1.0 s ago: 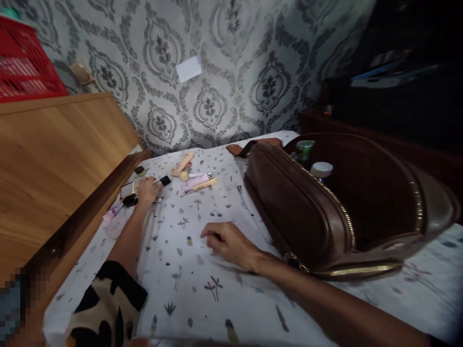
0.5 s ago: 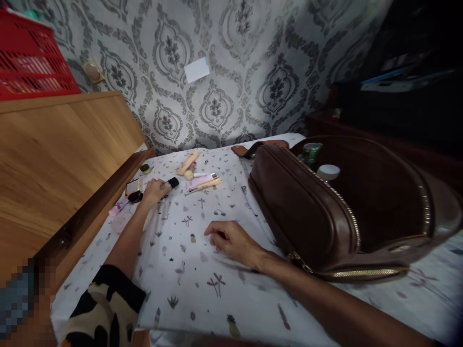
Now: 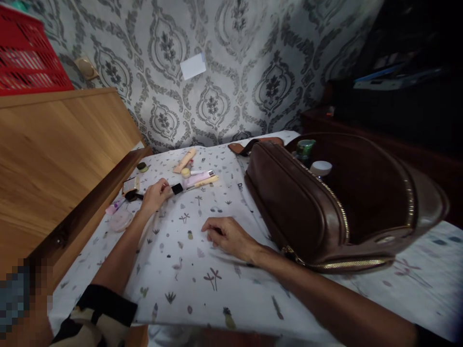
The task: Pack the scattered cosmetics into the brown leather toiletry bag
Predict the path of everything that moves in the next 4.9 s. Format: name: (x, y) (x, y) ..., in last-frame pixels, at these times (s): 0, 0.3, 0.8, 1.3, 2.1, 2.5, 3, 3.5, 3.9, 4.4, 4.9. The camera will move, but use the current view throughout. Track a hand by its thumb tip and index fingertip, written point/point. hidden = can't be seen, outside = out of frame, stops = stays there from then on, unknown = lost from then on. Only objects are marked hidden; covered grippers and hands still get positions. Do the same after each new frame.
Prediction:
foundation bottle with black cap: (173, 191) (176, 195) (179, 211) (191, 224) (205, 223) (202, 223) (207, 213) (206, 215) (210, 210) (278, 170) outside
left hand: (169, 187)/(170, 188) (172, 195)/(173, 195) (176, 210)/(177, 212) (189, 234)/(186, 225) (212, 231)/(202, 230) (213, 232)/(201, 231) (207, 228)/(203, 214) (199, 226)/(201, 213) (207, 226)/(206, 206) (271, 197)/(261, 168) (379, 198)/(350, 168)
right hand: (212, 233)/(202, 236) (212, 233)/(203, 235) (213, 229)/(204, 231) (204, 219)/(203, 214) (208, 209)/(213, 216) (204, 216)/(208, 220) (211, 208)/(216, 196) (209, 207)/(213, 200) (208, 210)/(219, 182) (286, 173)/(295, 136) (416, 128)/(412, 101)

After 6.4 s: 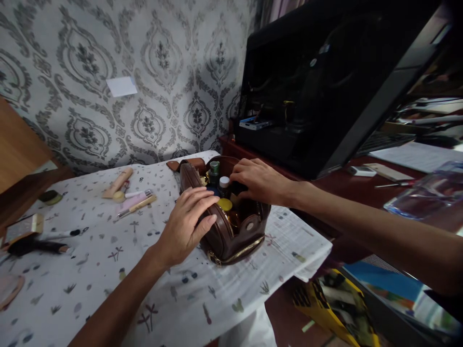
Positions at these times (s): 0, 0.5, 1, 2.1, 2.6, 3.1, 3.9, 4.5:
foundation bottle with black cap: (236, 195) (234, 195) (232, 192) (226, 187) hidden hidden hidden hidden
left hand: (214, 215)/(220, 200) (214, 215)/(221, 201) (214, 216)/(220, 200) (214, 218)/(221, 197) (204, 222)/(209, 194) (142, 212)/(136, 199) (118, 219)/(124, 218) (127, 220)/(129, 217)

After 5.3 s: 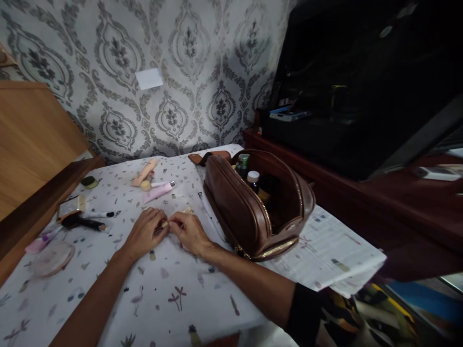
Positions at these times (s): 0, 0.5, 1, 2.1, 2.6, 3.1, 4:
slim yellow tube with silver cap: (175, 217) (173, 216) (162, 214) (165, 218) (166, 218) (168, 216) (170, 218)
left hand: (168, 223)/(166, 225) (168, 220)/(163, 223) (163, 216)/(161, 212) (161, 211)/(159, 212) (163, 213)/(162, 211) (160, 211)/(160, 213) (148, 190)/(155, 194)
right hand: (171, 223)/(166, 227) (172, 222)/(167, 217) (174, 221)/(169, 210) (174, 223)/(168, 215) (176, 220)/(171, 213) (177, 219)/(174, 216) (177, 233)/(182, 238)

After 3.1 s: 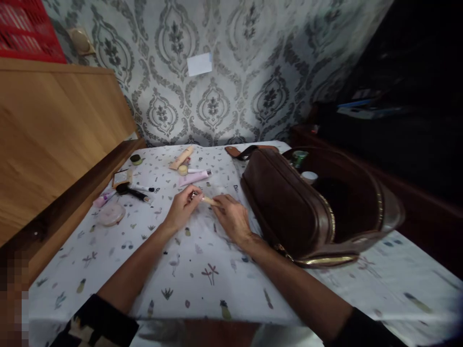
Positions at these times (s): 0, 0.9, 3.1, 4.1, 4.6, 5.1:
slim yellow tube with silver cap: (208, 200) (218, 201) (211, 200) stops
left hand: (202, 194)/(201, 197) (205, 171)/(207, 177) (204, 206)/(205, 204) (204, 204)/(200, 209) (204, 205)/(202, 206) (202, 204)/(200, 203)
right hand: (214, 205)/(211, 203) (222, 217)/(226, 223) unknown

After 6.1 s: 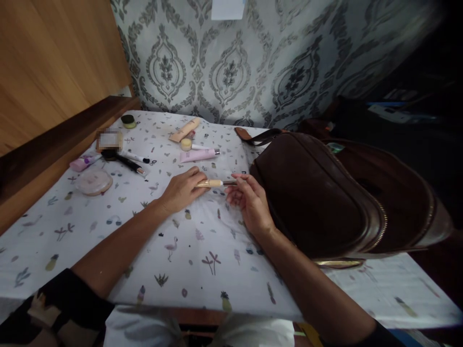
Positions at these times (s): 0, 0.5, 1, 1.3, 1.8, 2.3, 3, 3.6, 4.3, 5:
slim yellow tube with silver cap: (216, 183) (216, 184) (214, 184) (217, 187) (217, 187) (217, 186) outside outside (427, 205) (377, 205)
left hand: (207, 186)/(203, 186) (205, 187)/(203, 187) (204, 186)/(201, 186) (213, 187)/(205, 188) (213, 187)/(204, 189) (216, 188)/(207, 192) (229, 198)/(220, 197) (224, 202)/(219, 201) (212, 203)/(213, 202) (218, 205)/(215, 202)
right hand: (236, 174)/(233, 179) (254, 167)/(232, 180) (231, 177)/(231, 178) (235, 175)/(234, 196) (232, 177)/(234, 193) (237, 178)/(236, 188) unknown

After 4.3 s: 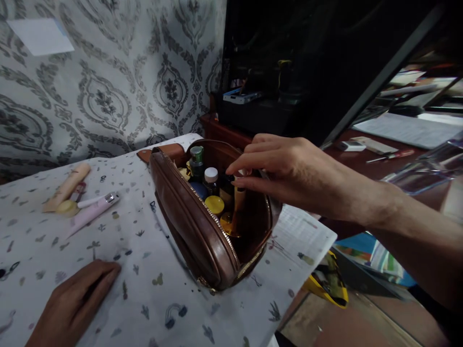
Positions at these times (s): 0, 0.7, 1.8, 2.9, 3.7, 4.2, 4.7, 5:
slim yellow tube with silver cap: (239, 197) (226, 203) (215, 189) stops
left hand: (110, 280)/(119, 272) (112, 283)/(119, 271) (112, 283)/(119, 272) (87, 266)/(98, 263) outside outside (52, 263)/(58, 257) (53, 266)/(48, 245)
right hand: (233, 180)/(229, 183) (220, 186)/(215, 185) (235, 171)/(218, 167) unknown

